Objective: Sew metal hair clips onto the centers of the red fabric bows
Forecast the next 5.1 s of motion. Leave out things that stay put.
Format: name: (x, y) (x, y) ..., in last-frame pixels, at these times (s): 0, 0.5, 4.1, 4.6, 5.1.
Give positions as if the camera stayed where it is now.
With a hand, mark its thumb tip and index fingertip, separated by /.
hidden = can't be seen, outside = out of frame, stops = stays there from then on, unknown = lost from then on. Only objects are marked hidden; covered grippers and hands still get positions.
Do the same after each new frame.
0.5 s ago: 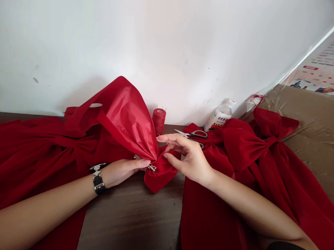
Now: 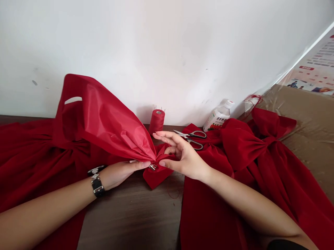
red fabric bow with metal hair clip: (121, 132) (127, 131) (106, 162) (100, 143) (104, 133)
right hand: (160, 165)/(157, 136) (160, 165)/(157, 136) (154, 190)/(154, 178) (154, 189)/(155, 167) (166, 150)/(170, 161)

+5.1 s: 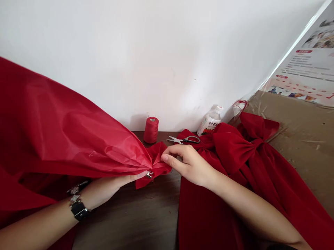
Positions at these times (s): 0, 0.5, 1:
red fabric bow with metal hair clip: (99, 144) (104, 140) (104, 140)
left hand: (142, 170)/(147, 168) (146, 173)/(153, 167) (148, 172)/(155, 164)
right hand: (160, 158)/(165, 169) (156, 173)/(162, 172) (158, 167)/(158, 175)

